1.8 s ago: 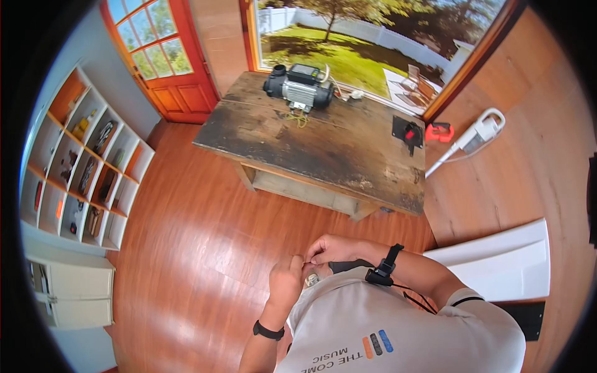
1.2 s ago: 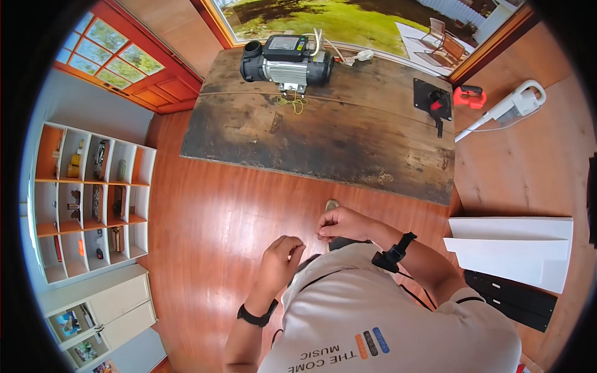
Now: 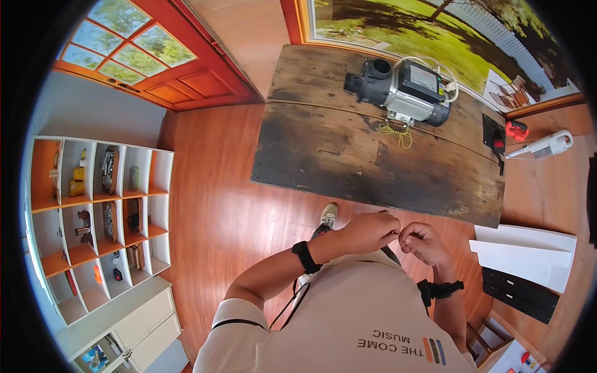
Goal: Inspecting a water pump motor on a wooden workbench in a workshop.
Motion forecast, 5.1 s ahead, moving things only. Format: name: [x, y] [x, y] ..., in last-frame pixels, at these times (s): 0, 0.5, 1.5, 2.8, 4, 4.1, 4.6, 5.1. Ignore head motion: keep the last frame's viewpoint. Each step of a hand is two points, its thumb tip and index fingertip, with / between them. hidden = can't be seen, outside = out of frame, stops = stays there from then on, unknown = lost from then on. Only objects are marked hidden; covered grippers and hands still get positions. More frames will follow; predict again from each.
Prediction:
left hand: [395, 237]/[393, 233] [300, 183]/[302, 178] [261, 159]/[258, 158] [366, 232]/[367, 229] [391, 252]/[396, 248] [390, 255]/[395, 251] [387, 250]/[391, 248] [367, 240]/[367, 237]
right hand: [407, 238]/[405, 240] [403, 230]/[401, 231] [404, 241]/[400, 242] [369, 232]/[363, 231] [393, 241]/[392, 240] [395, 243]/[393, 243] [402, 238]/[397, 242] [401, 230]/[398, 228]

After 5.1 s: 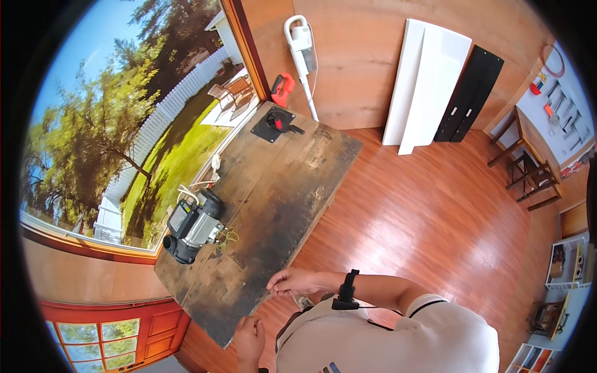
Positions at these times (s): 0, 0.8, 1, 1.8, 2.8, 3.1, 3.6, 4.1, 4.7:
small pale scrap of debris: hidden hidden hidden hidden hidden hidden [178, 304] [205, 319] hidden
left hand: [259, 322]/[258, 321] [200, 305]/[201, 305] [176, 296]/[175, 295] [172, 281]/[171, 278] [172, 279]/[173, 277] [173, 281]/[173, 279] [175, 306]/[177, 306] [203, 320]/[209, 319] [219, 326]/[226, 326]
right hand: [275, 289]/[272, 291] [275, 284]/[269, 283] [274, 296]/[268, 296] [271, 317]/[264, 316] [259, 317]/[253, 316] [260, 316]/[255, 316] [232, 313]/[230, 314] [204, 318]/[205, 318] [228, 308]/[225, 310]

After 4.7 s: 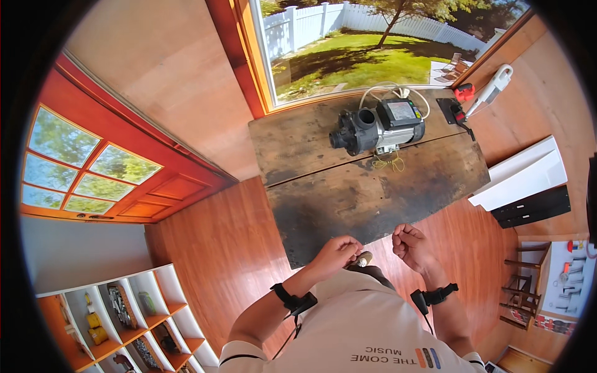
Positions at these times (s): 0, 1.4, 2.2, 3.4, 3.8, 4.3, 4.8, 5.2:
left hand: [356, 247]/[362, 250] [280, 247]/[280, 247] [288, 243]/[288, 243] [308, 291]/[310, 292] [332, 261]/[334, 262] [333, 248]/[334, 249] [333, 250]/[335, 251] [346, 258]/[347, 258]
right hand: [400, 233]/[398, 233] [398, 236]/[398, 235] [425, 246]/[424, 243] [453, 265]/[450, 266] [453, 261]/[449, 263] [445, 253]/[441, 255] [447, 236]/[444, 239] [437, 245]/[433, 249]

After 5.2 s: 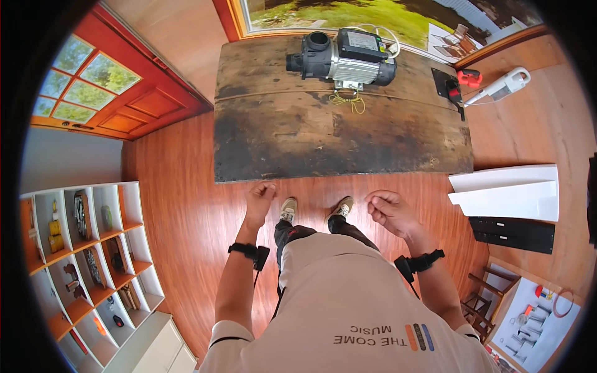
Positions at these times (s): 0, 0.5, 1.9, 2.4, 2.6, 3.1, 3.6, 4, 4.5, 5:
left hand: [274, 186]/[276, 188] [320, 230]/[314, 228] [311, 180]/[312, 176] [312, 179]/[306, 174] [312, 179]/[306, 173] [314, 180]/[305, 173] stops
right hand: [375, 198]/[369, 200] [323, 224]/[320, 231] [395, 206]/[393, 207] [400, 197]/[398, 198] [402, 199]/[400, 198] [406, 201]/[403, 200] [406, 202]/[404, 202] stops

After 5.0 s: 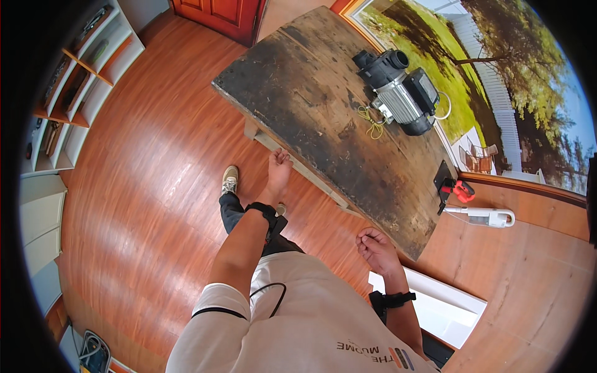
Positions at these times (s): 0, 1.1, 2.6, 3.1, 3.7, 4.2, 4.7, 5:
left hand: [290, 161]/[281, 148] [286, 155]/[284, 151] stops

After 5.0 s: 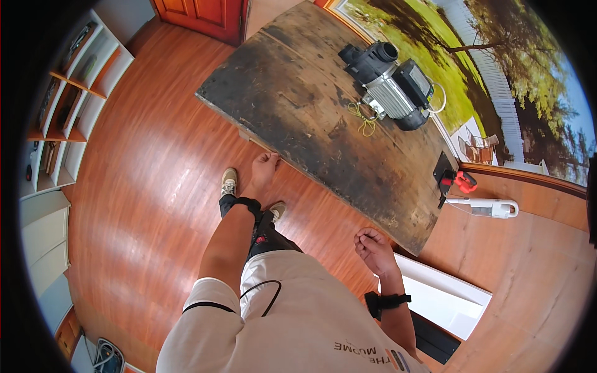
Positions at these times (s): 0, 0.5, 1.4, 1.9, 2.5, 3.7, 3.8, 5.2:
left hand: [276, 153]/[278, 156] [274, 156]/[277, 158] [337, 237]/[337, 231] [334, 252]/[338, 245] [332, 246]/[336, 240] [249, 132]/[250, 130] [245, 123]/[248, 120] [254, 123]/[262, 122]
right hand: [363, 237]/[361, 235] [361, 237]/[359, 235] [343, 232]/[335, 226] [335, 247]/[328, 247] [333, 243]/[329, 240] [332, 241]/[335, 239] [333, 245]/[335, 243] [338, 265]/[342, 263]

